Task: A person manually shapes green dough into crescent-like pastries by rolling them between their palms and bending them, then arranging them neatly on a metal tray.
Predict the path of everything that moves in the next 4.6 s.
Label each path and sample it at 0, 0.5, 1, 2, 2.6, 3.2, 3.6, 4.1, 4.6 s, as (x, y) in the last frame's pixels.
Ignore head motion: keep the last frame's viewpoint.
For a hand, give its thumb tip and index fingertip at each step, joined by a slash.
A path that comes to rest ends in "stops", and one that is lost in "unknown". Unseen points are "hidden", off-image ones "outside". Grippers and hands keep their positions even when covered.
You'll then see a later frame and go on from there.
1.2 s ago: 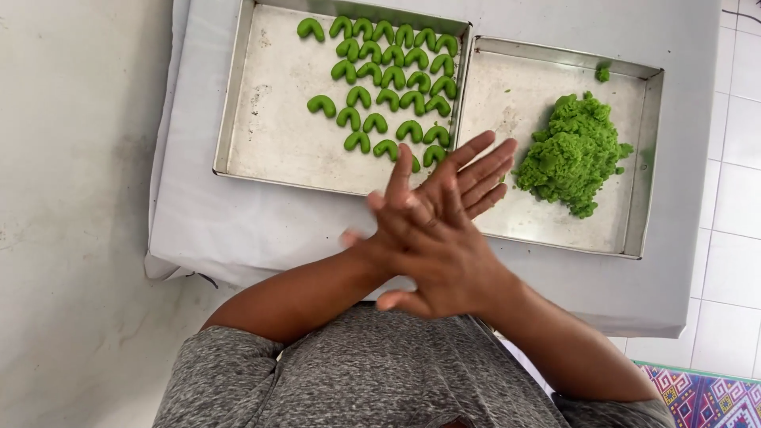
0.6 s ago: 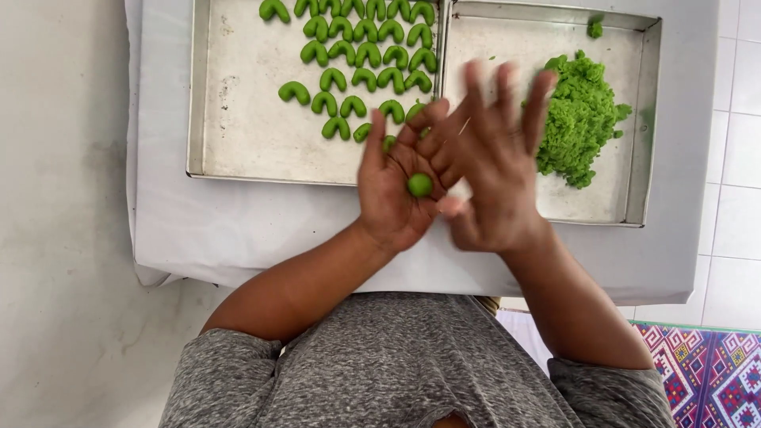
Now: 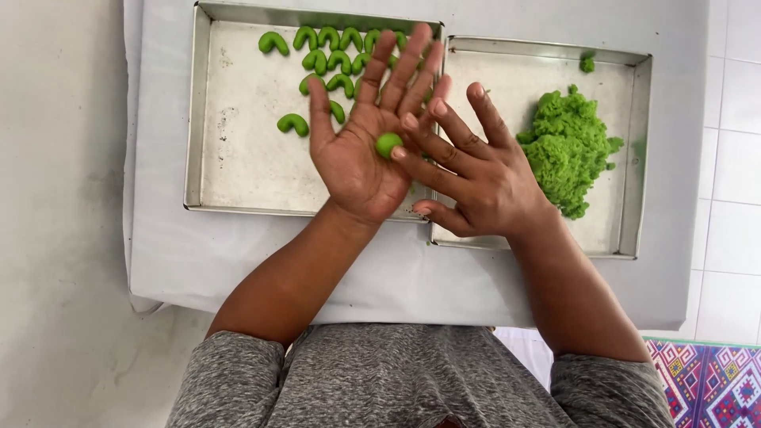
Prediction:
small piece of green dough: (388, 145) (393, 147) (400, 139) (409, 127) (395, 164) (391, 171) (400, 170) (402, 162) (399, 161)
left hand: (313, 78)/(393, 33) (333, 81)/(429, 49) (333, 81)/(429, 47) (321, 82)/(422, 40) (328, 89)/(430, 46) (329, 96)/(433, 48) (312, 96)/(417, 44) (307, 91)/(418, 41) (306, 88)/(421, 41)
right hand: (411, 202)/(393, 149) (409, 213)/(391, 146) (405, 203)/(398, 130) (416, 191)/(417, 104) (403, 226)/(382, 160) (388, 186)/(390, 146) (391, 174)/(404, 153) (400, 224)/(389, 143) (400, 232)/(382, 141)

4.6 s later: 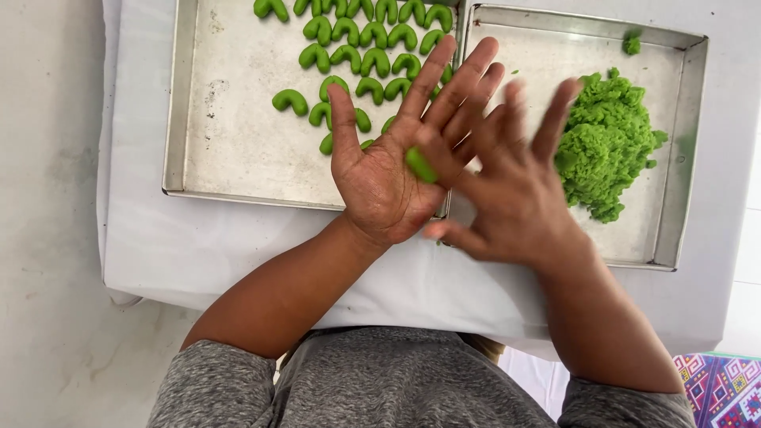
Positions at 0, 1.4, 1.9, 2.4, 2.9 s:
small piece of green dough: (421, 164) (420, 160) (401, 176) (401, 171) (413, 170)
left hand: (328, 82)/(452, 36) (327, 85)/(444, 33) (328, 84)/(445, 35) (333, 82)/(456, 37) (342, 87)/(474, 44)
right hand: (417, 238)/(402, 140) (417, 235)/(410, 138) (401, 249)/(383, 168) (401, 241)/(387, 152) (412, 224)/(400, 137)

